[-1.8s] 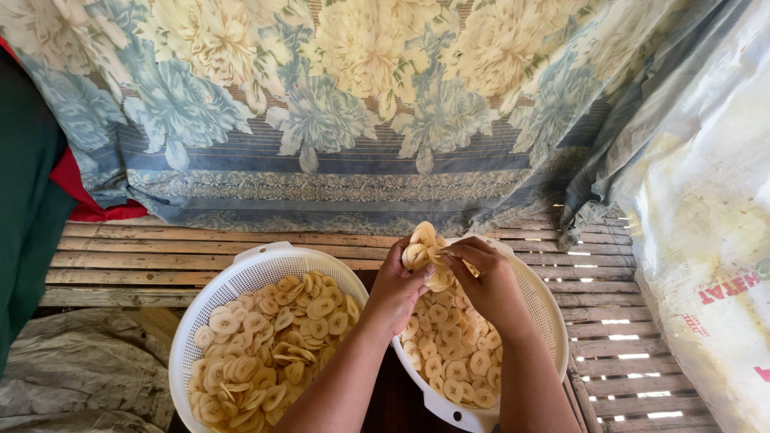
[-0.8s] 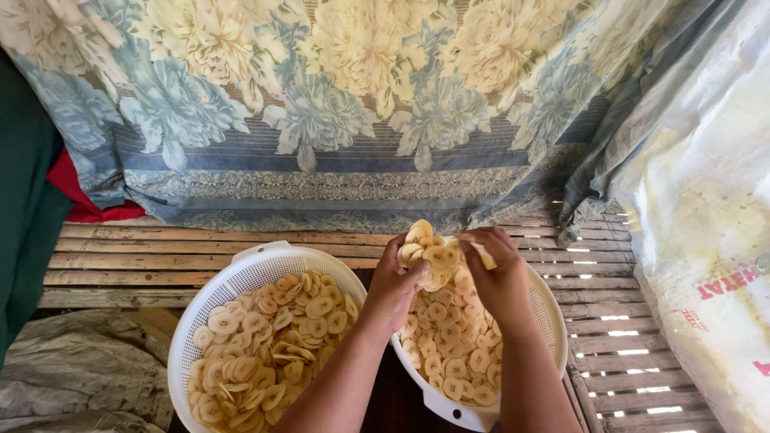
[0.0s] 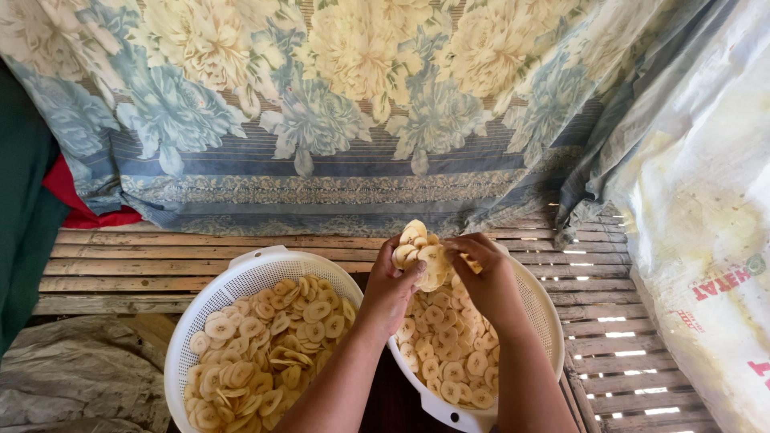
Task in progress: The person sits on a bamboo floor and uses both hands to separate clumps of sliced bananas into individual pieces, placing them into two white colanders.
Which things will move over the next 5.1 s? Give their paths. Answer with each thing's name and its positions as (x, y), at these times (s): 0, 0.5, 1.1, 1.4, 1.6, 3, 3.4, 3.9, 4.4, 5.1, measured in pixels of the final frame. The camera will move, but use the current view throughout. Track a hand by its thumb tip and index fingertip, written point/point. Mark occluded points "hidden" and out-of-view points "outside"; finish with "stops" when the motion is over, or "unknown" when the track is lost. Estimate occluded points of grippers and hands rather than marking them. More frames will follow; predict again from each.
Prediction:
left hand: (425, 263)/(414, 236) (427, 267)/(416, 236) (426, 270)/(416, 236) (429, 268)/(418, 238) (429, 267)/(419, 237) (403, 254)/(408, 229) (399, 252)/(401, 230) (409, 255)/(399, 228) (414, 258)/(397, 228) (421, 263)/(403, 230)
right hand: (449, 258)/(447, 244) (443, 269)/(438, 248) (446, 270)/(444, 251) (441, 270)/(438, 251) (454, 255)/(449, 241) (421, 275)/(426, 254) (441, 263)/(439, 259) (424, 271)/(433, 257) (458, 250)/(456, 242) (468, 246)/(468, 244)

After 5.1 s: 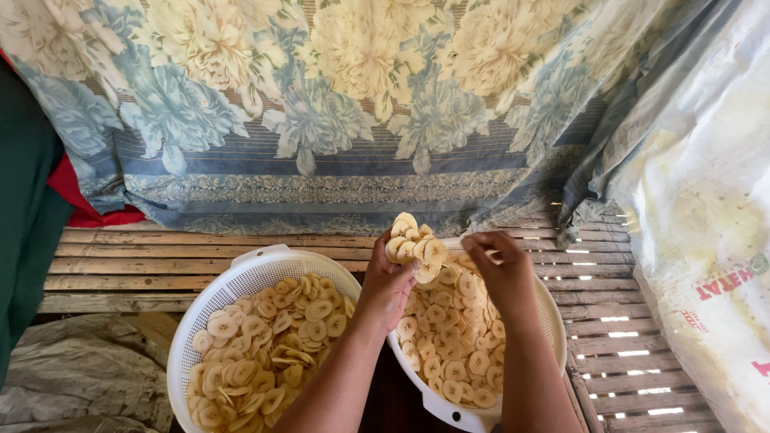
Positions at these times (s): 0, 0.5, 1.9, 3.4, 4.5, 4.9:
left hand: (419, 261)/(402, 228) (418, 267)/(402, 227) (426, 263)/(405, 229) (412, 257)/(402, 226) (383, 240)/(409, 220) (399, 249)/(411, 225)
right hand: (466, 244)/(467, 242) (468, 244)/(470, 248) (457, 251)/(454, 241) (457, 251)/(453, 243) (417, 288)/(416, 266) (472, 264)/(461, 250)

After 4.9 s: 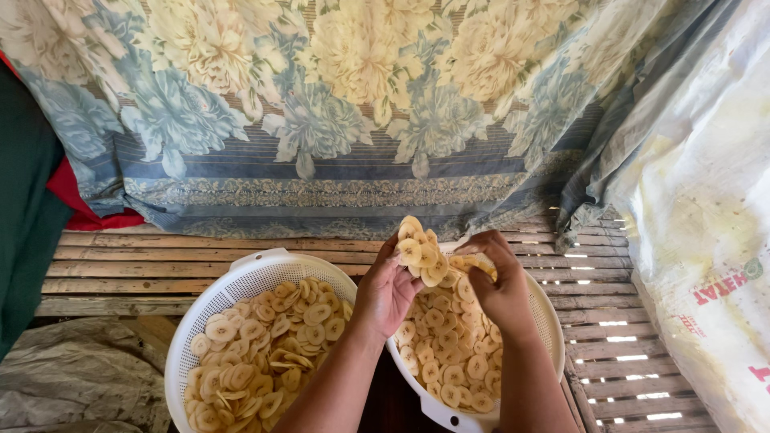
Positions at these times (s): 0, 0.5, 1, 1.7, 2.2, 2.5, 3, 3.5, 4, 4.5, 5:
clump of banana slices: (420, 250) (424, 252) (431, 261) (414, 248) (423, 251) (415, 248) (420, 251) (426, 255) (410, 247) stops
left hand: (398, 252)/(409, 228) (408, 256)/(426, 234) (408, 251)/(434, 237) (384, 245)/(415, 231) (412, 268)/(416, 226) (408, 267)/(408, 225) (415, 262)/(413, 228) (416, 265)/(414, 228) (414, 264)/(399, 227) (419, 264)/(400, 224) (423, 266)/(403, 225)
right hand: (470, 267)/(459, 253) (428, 282)/(423, 259) (430, 269)/(427, 258) (422, 276)/(420, 254) (468, 242)/(462, 226) (430, 274)/(425, 255) (435, 269)/(429, 257) (457, 245)/(452, 242) (436, 269)/(443, 259) (475, 256)/(479, 239) (454, 267)/(451, 258)

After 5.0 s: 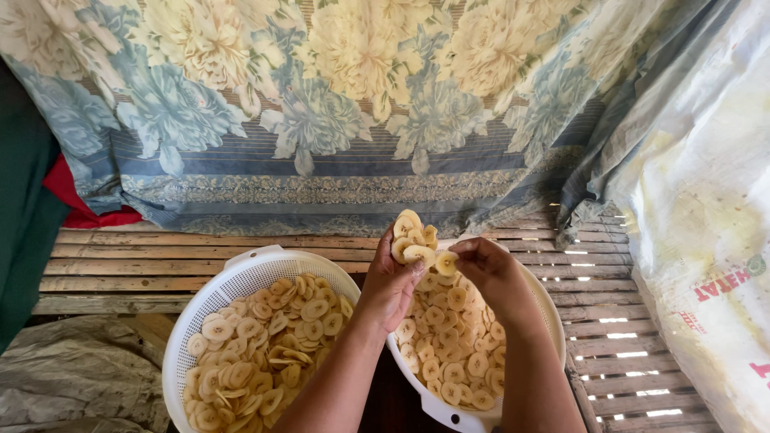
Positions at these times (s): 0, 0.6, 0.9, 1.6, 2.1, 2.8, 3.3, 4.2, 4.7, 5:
left hand: (425, 262)/(405, 221) (430, 278)/(412, 223) (424, 276)/(414, 222) (382, 257)/(417, 228) (404, 264)/(411, 231) (402, 259)/(407, 231) (416, 276)/(405, 234) (414, 270)/(394, 230) stops
right hand: (456, 263)/(453, 254) (454, 264)/(458, 257) (449, 271)/(452, 267) (419, 276)/(429, 252) (449, 261)/(443, 246) (437, 270)/(438, 265) (430, 277)/(438, 263) (441, 276)/(443, 261) (438, 277)/(435, 254) (430, 274)/(430, 252)

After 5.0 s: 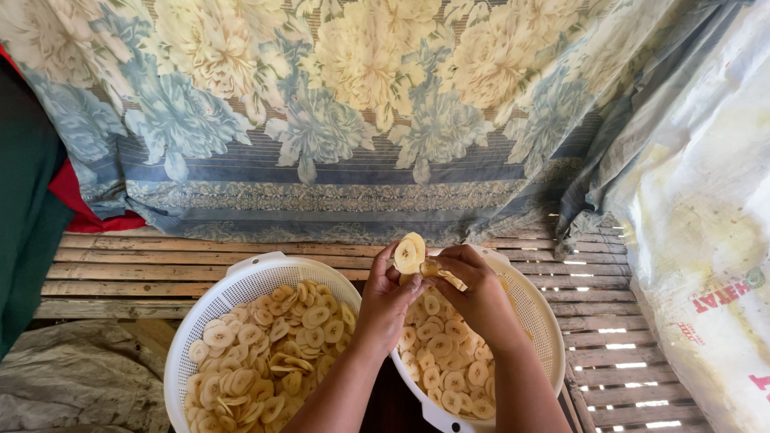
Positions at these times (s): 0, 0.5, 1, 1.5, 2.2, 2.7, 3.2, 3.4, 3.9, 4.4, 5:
clump of banana slices: (410, 255) (409, 256) (412, 262) (420, 263) (426, 270) (437, 283) (432, 283) (425, 284) (430, 284) (427, 280) (432, 277)
left hand: (418, 275)/(406, 242) (418, 274)/(407, 245) (425, 280)/(411, 252) (423, 276)/(417, 252) (422, 280)/(428, 257) (425, 280)/(434, 268) (424, 277)/(431, 274) (415, 272)/(424, 269) (423, 276)/(433, 270) (414, 274)/(423, 265) (422, 283)/(414, 241)
right hand: (433, 282)/(433, 260) (441, 275)/(438, 263) (467, 268)/(475, 261) (446, 280)/(446, 270) (481, 262)/(477, 252) (447, 270)/(441, 257) (444, 273)/(441, 266) (457, 265)/(452, 259) (437, 276)/(438, 269) (448, 275)/(444, 262) (450, 276)/(446, 269)

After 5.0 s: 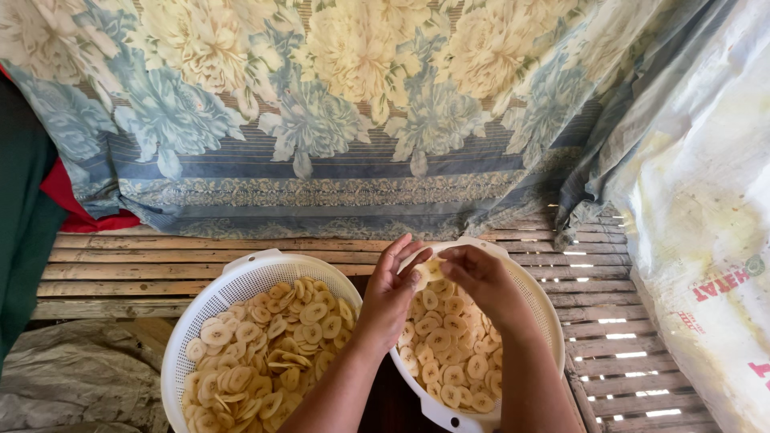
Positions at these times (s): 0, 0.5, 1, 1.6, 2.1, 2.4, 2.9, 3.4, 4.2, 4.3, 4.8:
clump of banana slices: hidden hidden hidden hidden (313, 285) (298, 293) (326, 282) (389, 273) (398, 280) stops
left hand: (417, 276)/(409, 235) (414, 265)/(396, 228) (339, 271)/(340, 277) (319, 290)/(274, 274) (326, 294)/(318, 283) (293, 285)/(297, 280) (325, 273)/(330, 272) (388, 271)/(390, 258) (400, 283)/(397, 262) stops
right hand: (446, 269)/(442, 262) (474, 252)/(467, 255) (466, 254)/(465, 256) (462, 250)/(461, 252) (460, 253)/(459, 253) (457, 256)/(456, 254) (427, 275)/(424, 266) (428, 286)/(419, 269) (433, 281)/(426, 268) (434, 281)/(425, 268) (424, 302)/(415, 279)

